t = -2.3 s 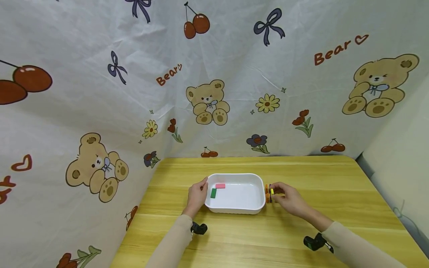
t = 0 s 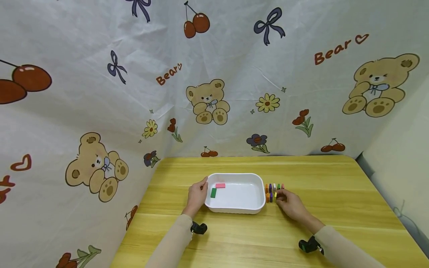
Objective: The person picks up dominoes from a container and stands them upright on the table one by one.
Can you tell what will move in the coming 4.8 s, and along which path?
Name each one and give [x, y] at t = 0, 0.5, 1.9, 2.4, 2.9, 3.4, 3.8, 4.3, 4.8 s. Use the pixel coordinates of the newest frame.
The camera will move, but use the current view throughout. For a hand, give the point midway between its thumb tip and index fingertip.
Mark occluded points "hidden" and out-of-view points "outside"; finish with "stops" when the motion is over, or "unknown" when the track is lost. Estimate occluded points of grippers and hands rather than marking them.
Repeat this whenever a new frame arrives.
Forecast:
right hand: [280, 199] [281, 199] [264, 197] [255, 196] [243, 195] [236, 192] [233, 191] [229, 190] [226, 188]

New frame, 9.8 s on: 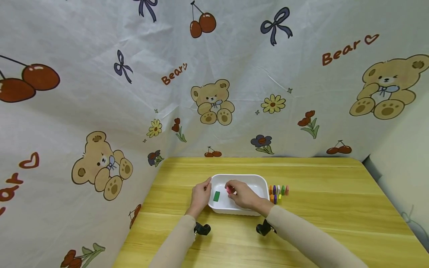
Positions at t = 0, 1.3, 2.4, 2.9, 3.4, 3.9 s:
pink domino: [229, 191] [245, 193] [267, 191] [277, 191] [286, 191] [286, 194]
right hand: [229, 194] [247, 198] [269, 195] [278, 194] [286, 194] [288, 198]

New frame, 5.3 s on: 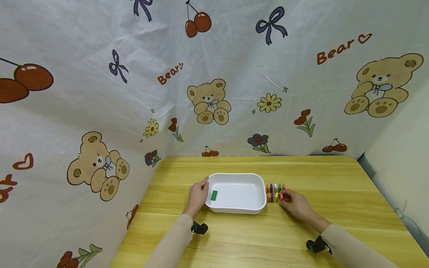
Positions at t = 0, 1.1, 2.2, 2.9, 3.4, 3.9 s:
right hand: [283, 201] [285, 198] [266, 192] [246, 194] [236, 195] [227, 193]

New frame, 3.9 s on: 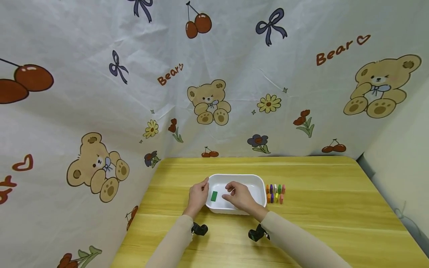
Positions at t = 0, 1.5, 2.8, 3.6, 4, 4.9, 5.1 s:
green domino: [214, 196] [214, 195] [220, 194] [219, 194] [219, 194] [224, 193] [225, 191]
right hand: [227, 194] [216, 194] [223, 197] [221, 197] [222, 196] [227, 195] [227, 194]

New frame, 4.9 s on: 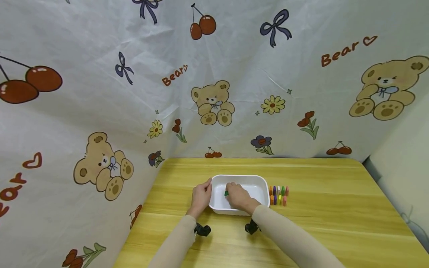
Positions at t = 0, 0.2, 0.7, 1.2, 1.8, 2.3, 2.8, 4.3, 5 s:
green domino: [227, 194] [228, 192] [232, 192] [238, 192] [249, 189] [263, 185] [278, 183] [291, 194] [289, 199]
right hand: [230, 196] [230, 195] [233, 195] [238, 195] [250, 192] [265, 188] [279, 186] [293, 196] [291, 200]

